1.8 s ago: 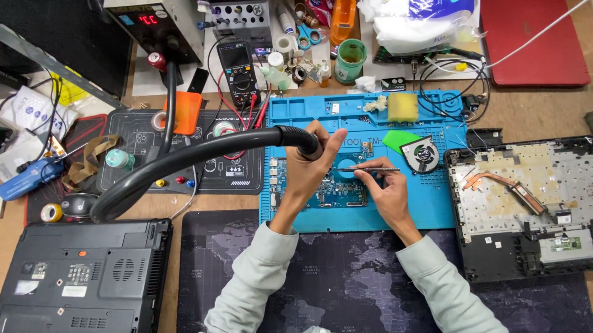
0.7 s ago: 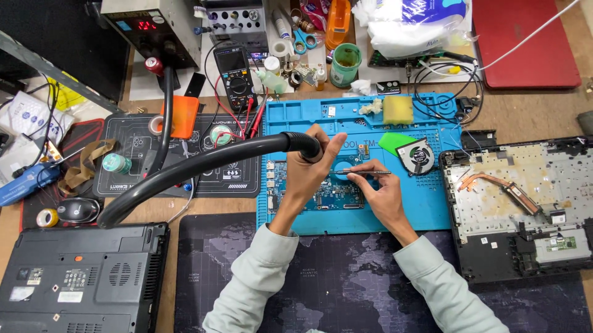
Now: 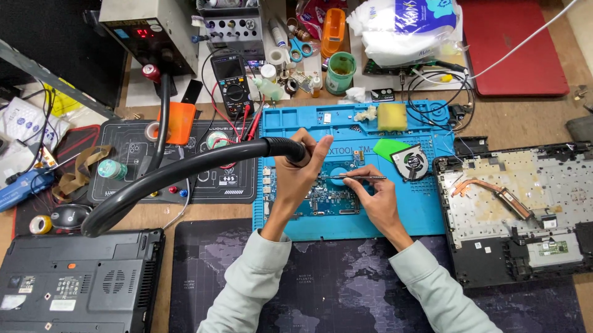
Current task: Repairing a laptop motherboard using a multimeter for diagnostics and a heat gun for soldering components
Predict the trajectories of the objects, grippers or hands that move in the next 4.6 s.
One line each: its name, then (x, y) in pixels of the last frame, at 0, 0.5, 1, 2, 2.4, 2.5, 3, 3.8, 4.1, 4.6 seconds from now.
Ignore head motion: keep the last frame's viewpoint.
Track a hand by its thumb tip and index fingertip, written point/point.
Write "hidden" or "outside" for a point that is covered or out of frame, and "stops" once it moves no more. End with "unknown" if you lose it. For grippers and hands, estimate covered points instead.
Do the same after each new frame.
black hot air gun with hose: (296, 153) (275, 148) (276, 148) (282, 147) (285, 147) (289, 148) (302, 151) (295, 156) stops
left hand: (331, 138)/(318, 159) (309, 128)/(300, 152) (311, 130)/(301, 152) (316, 131)/(307, 154) (319, 133)/(310, 155) (324, 134)/(313, 158) (335, 140)/(323, 164) (329, 140)/(321, 162) stops

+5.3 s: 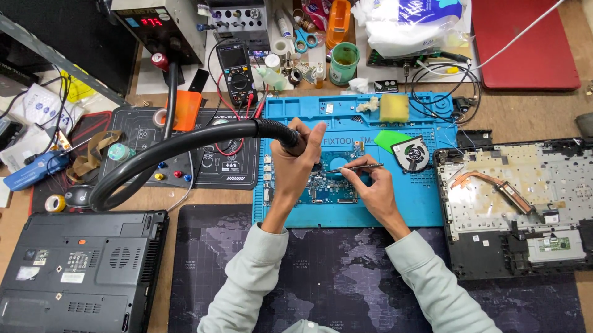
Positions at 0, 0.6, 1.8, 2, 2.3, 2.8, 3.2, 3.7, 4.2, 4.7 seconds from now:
black hot air gun with hose: (292, 141) (297, 139) (310, 132) (309, 131) (308, 134) (313, 134) stops
left hand: (324, 126)/(316, 149) (329, 128)/(320, 151) (341, 124)/(328, 147) (340, 124)/(326, 148) (338, 127)/(325, 150) (344, 128)/(330, 151) (342, 129)/(328, 153) (343, 126)/(326, 155) (344, 126)/(324, 155) (344, 128)/(321, 158)

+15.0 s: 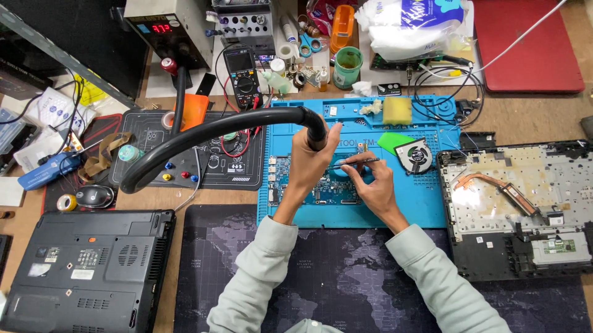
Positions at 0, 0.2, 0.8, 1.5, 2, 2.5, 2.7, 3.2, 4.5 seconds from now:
black hot air gun with hose: (316, 130) (317, 130) (314, 129) (314, 130) (317, 128) (318, 128) (318, 128) (285, 148) (245, 181)
metal tweezers: (356, 163) (356, 163) (357, 162) (357, 162) (356, 161) (356, 161) (357, 161) (362, 158) (350, 110)
left hand: (343, 125)/(327, 153) (343, 126)/(329, 151) (341, 124)/(327, 150) (342, 122)/(330, 147) (344, 121)/(331, 148) (344, 121)/(331, 148) (344, 121)/(331, 148) (314, 132)/(308, 155) (268, 157)/(263, 180)
right hand: (343, 165)/(346, 163) (343, 166)/(347, 163) (345, 165)/(347, 163) (344, 164)/(346, 161) (344, 165)/(345, 161) (343, 165)/(345, 162) (345, 164)/(347, 161) (350, 160)/(353, 158) (342, 111)/(344, 110)

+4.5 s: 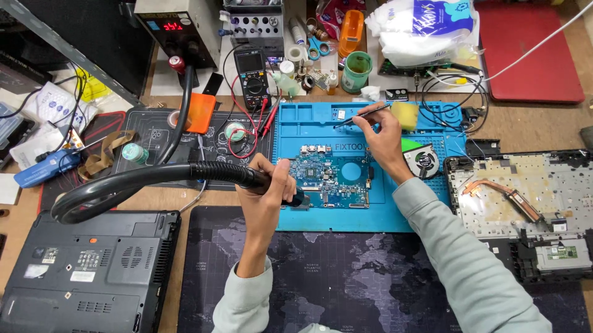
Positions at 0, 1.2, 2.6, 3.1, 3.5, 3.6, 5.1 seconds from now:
black hot air gun with hose: (263, 184) (305, 157) (331, 145) (325, 141) (332, 140) stops
metal tweezers: (362, 115) (385, 154) (374, 173) stops
left hand: (288, 160)/(282, 183) (334, 142)/(326, 164) (358, 136)/(345, 159) (353, 135)/(339, 158) (359, 136)/(346, 158) stops
right hand: (354, 116)/(356, 114) (372, 155)/(376, 151) (361, 174)/(365, 171) (360, 176)/(364, 173) stops

